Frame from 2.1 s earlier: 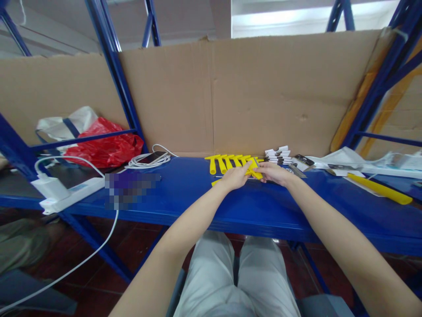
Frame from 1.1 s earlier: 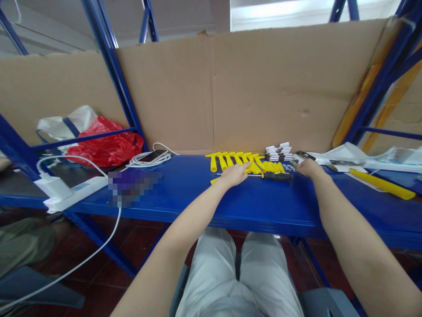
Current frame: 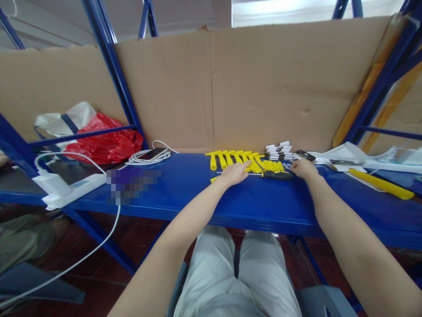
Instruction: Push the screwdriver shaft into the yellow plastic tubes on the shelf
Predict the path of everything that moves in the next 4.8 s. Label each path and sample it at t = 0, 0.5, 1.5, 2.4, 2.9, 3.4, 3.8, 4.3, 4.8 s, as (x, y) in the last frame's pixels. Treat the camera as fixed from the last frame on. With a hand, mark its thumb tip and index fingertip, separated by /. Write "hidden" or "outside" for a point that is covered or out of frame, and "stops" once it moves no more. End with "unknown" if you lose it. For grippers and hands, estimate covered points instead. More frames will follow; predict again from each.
long screwdriver with black and yellow handle: (269, 174) (269, 174) (269, 174) (269, 174) (269, 174) (269, 174) (268, 175) (270, 164) (280, 148)
left hand: (244, 171)/(250, 162) (245, 172)/(251, 161) (258, 162)/(260, 160) (254, 165)/(255, 163) (255, 163)/(255, 161) (252, 162)/(250, 159) (247, 163)/(246, 160) stops
right hand: (292, 169)/(290, 170) (293, 168)/(291, 170) (262, 157)/(267, 159) (254, 157)/(263, 158) (256, 156)/(262, 155) (262, 153)/(268, 157) (274, 182)/(275, 175) (275, 168)/(280, 166) (286, 142)/(297, 144)

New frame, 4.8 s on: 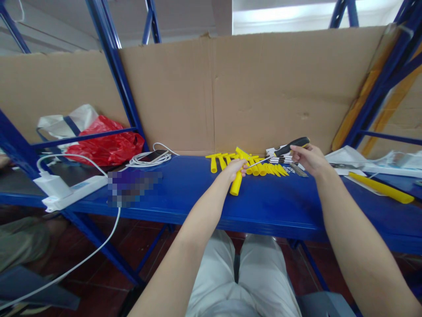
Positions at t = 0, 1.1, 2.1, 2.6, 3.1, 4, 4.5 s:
long screwdriver with black and yellow handle: (281, 151) (318, 150) (316, 150) (316, 150) (312, 147) (309, 148) (308, 147)
right hand: (286, 146)/(297, 148) (344, 141)/(339, 144) (340, 141)/(337, 145) (339, 140)/(336, 145) (336, 139)/(332, 141) (332, 143)/(321, 141) unknown

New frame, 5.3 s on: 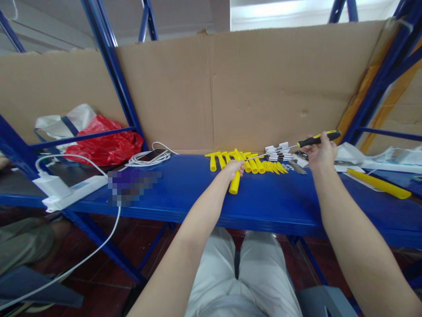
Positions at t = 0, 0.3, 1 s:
right hand: (323, 133)/(323, 135) (331, 137)/(317, 135) (334, 136)/(317, 137)

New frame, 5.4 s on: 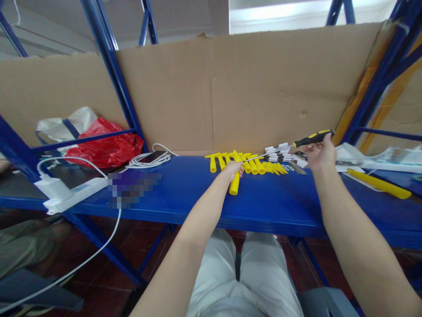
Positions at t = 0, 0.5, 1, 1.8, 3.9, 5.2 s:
long screwdriver with black and yellow handle: hidden (300, 142) (302, 144) (301, 143) hidden (279, 157)

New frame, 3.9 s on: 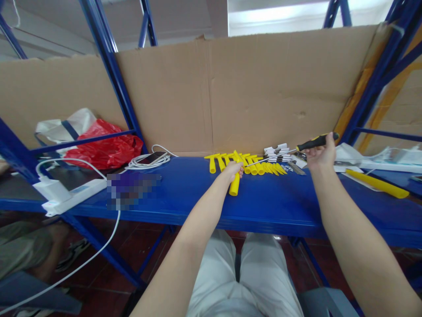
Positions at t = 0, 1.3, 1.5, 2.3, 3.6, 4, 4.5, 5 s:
yellow plastic T-shaped scraper: (236, 175) (236, 175) (237, 175) (237, 175) (237, 175) (239, 174) (248, 168) (250, 169)
long screwdriver with black and yellow handle: hidden (278, 158) (271, 164) (264, 174) (259, 177) stops
left hand: (243, 167)/(243, 163) (244, 167)/(243, 163) (243, 166)/(243, 163) (244, 166)/(245, 163) (244, 166)/(246, 164) (246, 167)/(246, 160) (248, 173)/(255, 161) (250, 173)/(258, 163)

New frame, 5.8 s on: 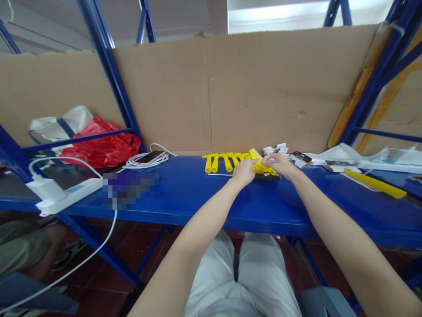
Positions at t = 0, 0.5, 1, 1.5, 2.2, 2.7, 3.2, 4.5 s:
yellow plastic T-shaped scraper: (250, 165) (250, 164) (250, 165) (250, 163) (251, 165) (246, 170) (243, 169) (253, 177)
left hand: (252, 169)/(258, 160) (250, 168)/(257, 159) (251, 169)/(258, 159) (249, 165)/(254, 155) (249, 172)/(260, 158) (247, 171)/(254, 154) (248, 169)/(249, 152) (261, 175)/(265, 155)
right hand: (258, 161)/(263, 163) (259, 161)/(263, 164) (259, 162)/(262, 162) (260, 160)/(262, 163) (261, 155)/(264, 160) (283, 159)/(282, 162) (290, 167)/(289, 169) (286, 170)/(288, 167)

